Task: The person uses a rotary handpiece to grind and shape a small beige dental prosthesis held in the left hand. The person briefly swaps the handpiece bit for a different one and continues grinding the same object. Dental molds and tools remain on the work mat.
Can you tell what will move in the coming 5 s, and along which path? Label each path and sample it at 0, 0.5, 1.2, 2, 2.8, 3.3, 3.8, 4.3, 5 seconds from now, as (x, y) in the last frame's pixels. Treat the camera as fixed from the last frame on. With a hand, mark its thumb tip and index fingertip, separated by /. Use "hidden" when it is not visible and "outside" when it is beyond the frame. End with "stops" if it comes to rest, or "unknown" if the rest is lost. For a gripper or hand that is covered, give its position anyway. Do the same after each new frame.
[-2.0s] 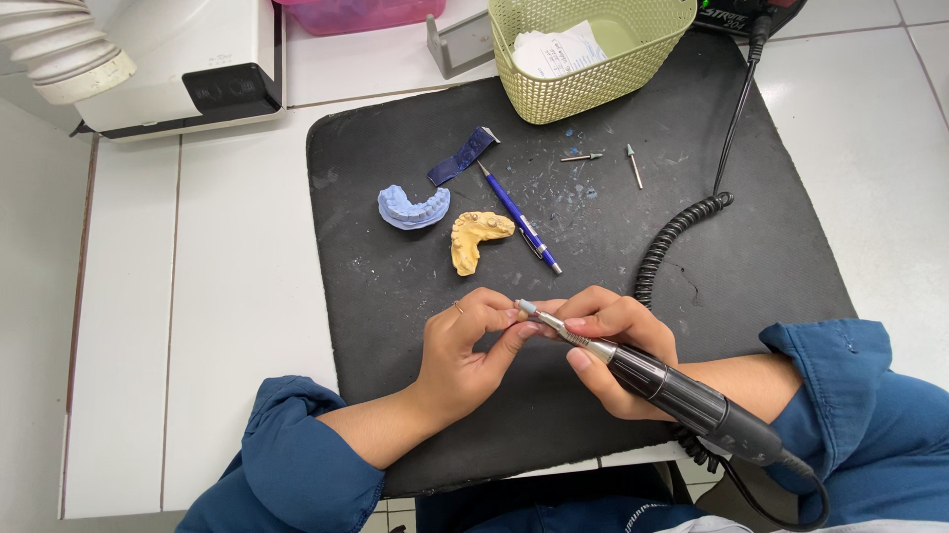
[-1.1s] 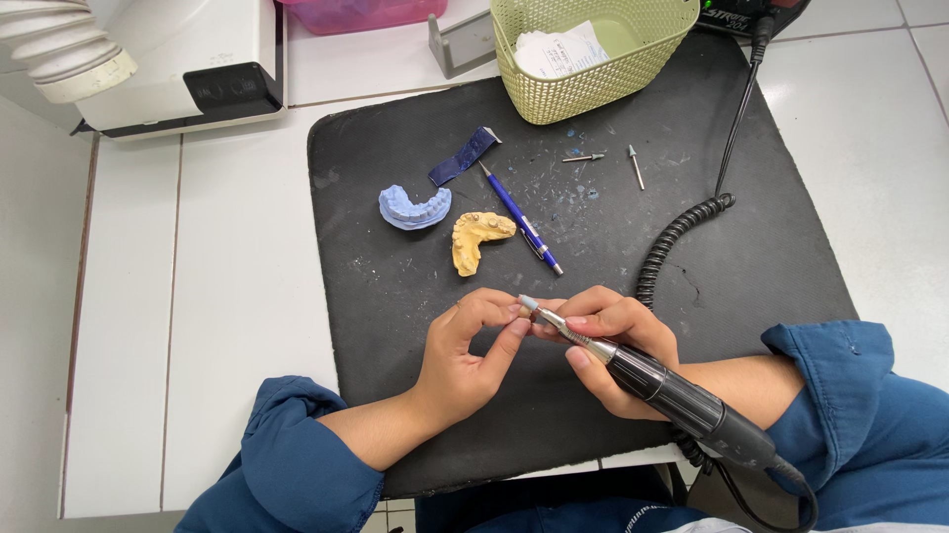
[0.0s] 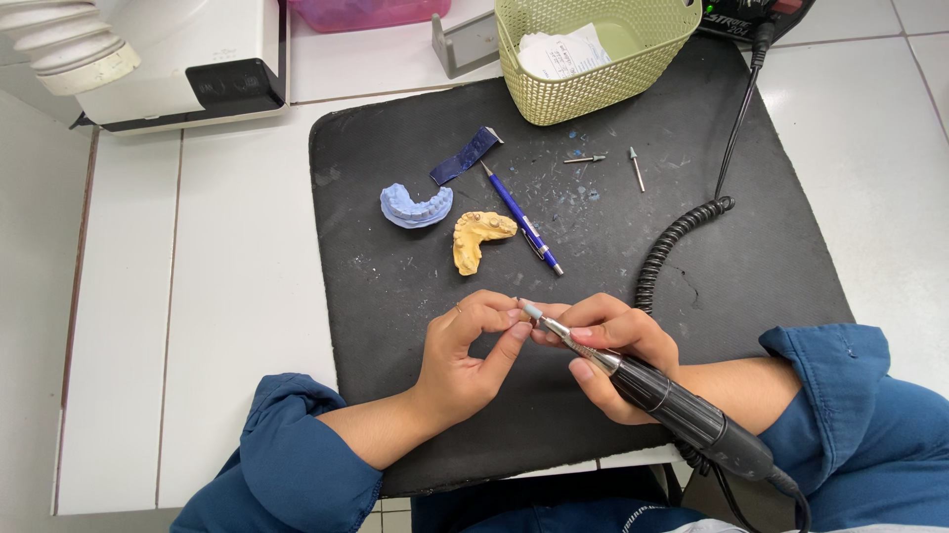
right hand: (575, 358)/(580, 331) (577, 360)/(579, 332) (579, 356)/(581, 326) (575, 357)/(578, 329) (583, 387)/(586, 361) (584, 380)/(585, 353) (584, 378)/(584, 347) (587, 377)/(587, 346) (584, 370)/(588, 337)

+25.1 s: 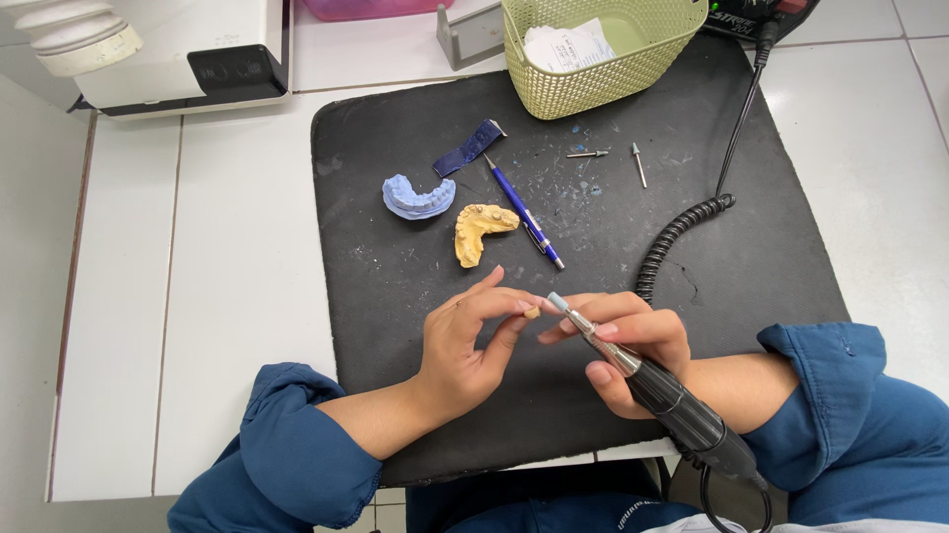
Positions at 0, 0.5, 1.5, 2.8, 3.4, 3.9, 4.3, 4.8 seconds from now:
black rotary handpiece: (667, 400) (663, 375) (646, 363) (668, 391) (667, 391) (670, 395) (663, 406) (668, 395)
left hand: (525, 315)/(520, 306) (525, 321)/(517, 314) (537, 340)/(547, 333) (532, 328)/(523, 317) stops
right hand: (593, 369)/(607, 329) (594, 342)/(605, 298) (554, 344)/(573, 313) (580, 360)/(576, 336) (583, 361)/(577, 340) (585, 358)/(581, 336) (579, 369)/(575, 348) (585, 358)/(581, 334)

